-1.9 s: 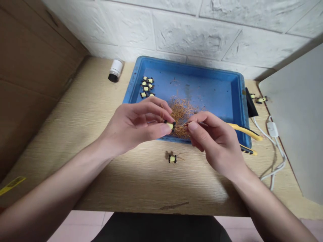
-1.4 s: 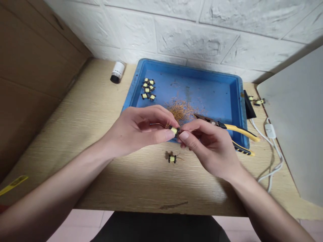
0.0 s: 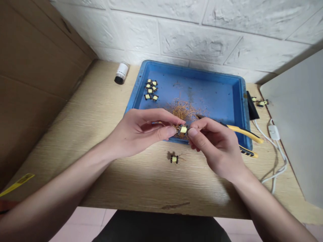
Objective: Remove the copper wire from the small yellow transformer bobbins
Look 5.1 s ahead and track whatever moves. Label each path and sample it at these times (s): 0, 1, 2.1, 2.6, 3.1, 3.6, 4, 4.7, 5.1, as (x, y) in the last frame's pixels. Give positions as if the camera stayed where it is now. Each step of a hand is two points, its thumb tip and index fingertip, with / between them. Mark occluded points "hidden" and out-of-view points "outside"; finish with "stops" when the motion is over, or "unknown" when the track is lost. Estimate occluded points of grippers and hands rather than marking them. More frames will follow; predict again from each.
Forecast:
small yellow and black transformer bobbin: (184, 130) (185, 127) (180, 136) (184, 132) (184, 136) (185, 134) (183, 139) (181, 145) (183, 146)
left hand: (179, 133)/(184, 126) (172, 125)/(171, 130) (172, 119)/(172, 122) (169, 113)/(172, 112) (180, 136)/(189, 124) (178, 136)/(182, 133) (179, 137)/(190, 135) (179, 139)/(191, 137) (176, 139)/(189, 145)
right hand: (187, 130)/(191, 140) (189, 127)/(193, 138) (184, 135)/(190, 146) (188, 132)/(195, 142) (187, 135)/(195, 145) (188, 134)/(195, 143) (186, 138)/(193, 148) (182, 142)/(187, 152) (185, 142)/(191, 153)

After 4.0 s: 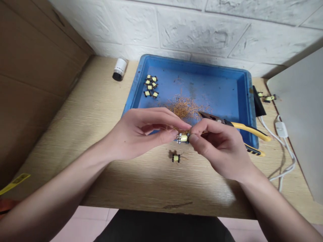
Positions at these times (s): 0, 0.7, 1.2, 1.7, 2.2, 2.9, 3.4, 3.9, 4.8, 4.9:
small yellow and black transformer bobbin: (184, 138) (182, 144) (185, 145) (189, 147) (191, 131) (185, 133) (185, 133) (186, 130) (186, 126) (186, 127)
left hand: (180, 135)/(192, 133) (181, 137)/(194, 136) (177, 138)/(192, 144) (176, 136)/(183, 143) (171, 132)/(171, 139) (171, 124)/(172, 130) (166, 119)/(160, 133) (163, 113)/(161, 133) (175, 126)/(175, 130) (176, 130)/(176, 131)
right hand: (188, 136)/(196, 147) (184, 141)/(189, 151) (186, 141)/(194, 152) (188, 141)/(198, 152) (194, 126)/(203, 139) (188, 131)/(198, 141) (188, 131)/(198, 142) (189, 128)/(198, 139) (190, 126)/(196, 137) (190, 126)/(195, 137)

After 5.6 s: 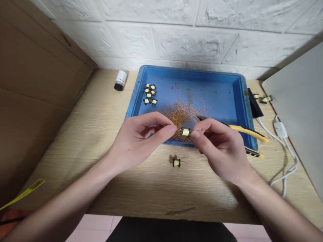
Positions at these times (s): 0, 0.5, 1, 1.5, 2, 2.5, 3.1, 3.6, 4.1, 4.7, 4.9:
small yellow and black transformer bobbin: (186, 132) (184, 132) (183, 132) (179, 135) (177, 135) (180, 146) (178, 151) (172, 142) (176, 150) (180, 135) (181, 133)
left hand: (174, 127)/(173, 135) (173, 126)/(170, 135) (175, 124)/(169, 118) (174, 127)/(174, 132) (181, 138)/(176, 143) (184, 147)/(182, 154) (181, 152)/(178, 161) (182, 146)/(172, 156) (185, 150)/(165, 161) (177, 133)/(181, 134) (176, 138)/(183, 126)
right hand: (190, 132)/(195, 142) (188, 133)/(194, 141) (187, 133)/(194, 143) (184, 136)/(189, 146) (182, 139)/(185, 149) (188, 148)/(194, 156) (190, 151)/(189, 160) (187, 146)/(183, 138) (180, 155)/(184, 157) (184, 141)/(185, 148) (186, 137)/(187, 143)

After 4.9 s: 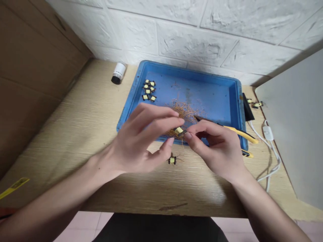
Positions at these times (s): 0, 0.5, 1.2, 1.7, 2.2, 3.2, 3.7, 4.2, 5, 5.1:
small yellow and black transformer bobbin: (180, 131) (177, 138) (176, 134) (175, 135) (179, 137) (181, 132) (181, 132) (183, 136) (186, 149) (186, 149)
left hand: (174, 136)/(182, 124) (171, 136)/(182, 139) (177, 138)/(180, 130) (177, 136)/(179, 134) (177, 134)/(184, 138) (184, 145)/(188, 122) (177, 135)/(182, 135) (181, 136)/(183, 140) (181, 140)/(186, 146) (182, 142)/(187, 147)
right hand: (183, 135)/(184, 141) (183, 142)/(185, 149) (187, 141)/(186, 149) (185, 143)/(187, 150) (181, 144)/(186, 151) (183, 136)/(187, 142) (185, 137)/(188, 144) (190, 143)/(195, 148) (188, 150)/(194, 154) (188, 151)/(193, 154)

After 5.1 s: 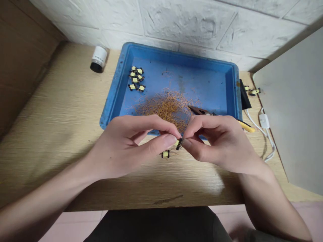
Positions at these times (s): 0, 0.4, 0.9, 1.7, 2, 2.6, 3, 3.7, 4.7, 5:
small yellow and black transformer bobbin: (177, 143) (177, 144) (177, 145) (177, 134) (176, 131) (172, 141) (172, 142) (172, 133) (171, 135) (172, 136)
right hand: (180, 145)/(185, 148) (175, 148)/(182, 149) (179, 152)/(186, 151) (182, 136)/(190, 142) (179, 139)/(187, 144) (181, 140)/(187, 151) (181, 137)/(180, 153) (176, 143)/(184, 150) (178, 145)/(185, 153) (177, 145)/(185, 153)

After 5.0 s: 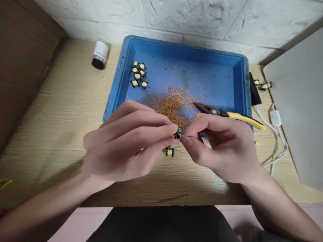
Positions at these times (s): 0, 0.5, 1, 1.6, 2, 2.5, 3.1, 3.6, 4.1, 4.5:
small yellow and black transformer bobbin: (177, 134) (177, 141) (176, 134) (174, 126) (174, 127) (176, 137) (177, 140) (177, 142) stops
left hand: (171, 139)/(186, 133) (174, 141)/(180, 140) (177, 135)/(176, 131) (180, 132)/(184, 125) (179, 132)/(181, 126) (178, 126)/(174, 142) (179, 128)/(177, 143) (179, 128)/(178, 145) (178, 131)/(180, 145) (177, 132)/(179, 145)
right hand: (182, 144)/(191, 152) (179, 149)/(189, 155) (184, 137)/(191, 151) (186, 128)/(187, 140) (187, 131)/(185, 142) (180, 139)/(184, 147) (182, 142)/(185, 150) (182, 141)/(184, 148) (184, 148)/(187, 150) (184, 146)/(190, 152)

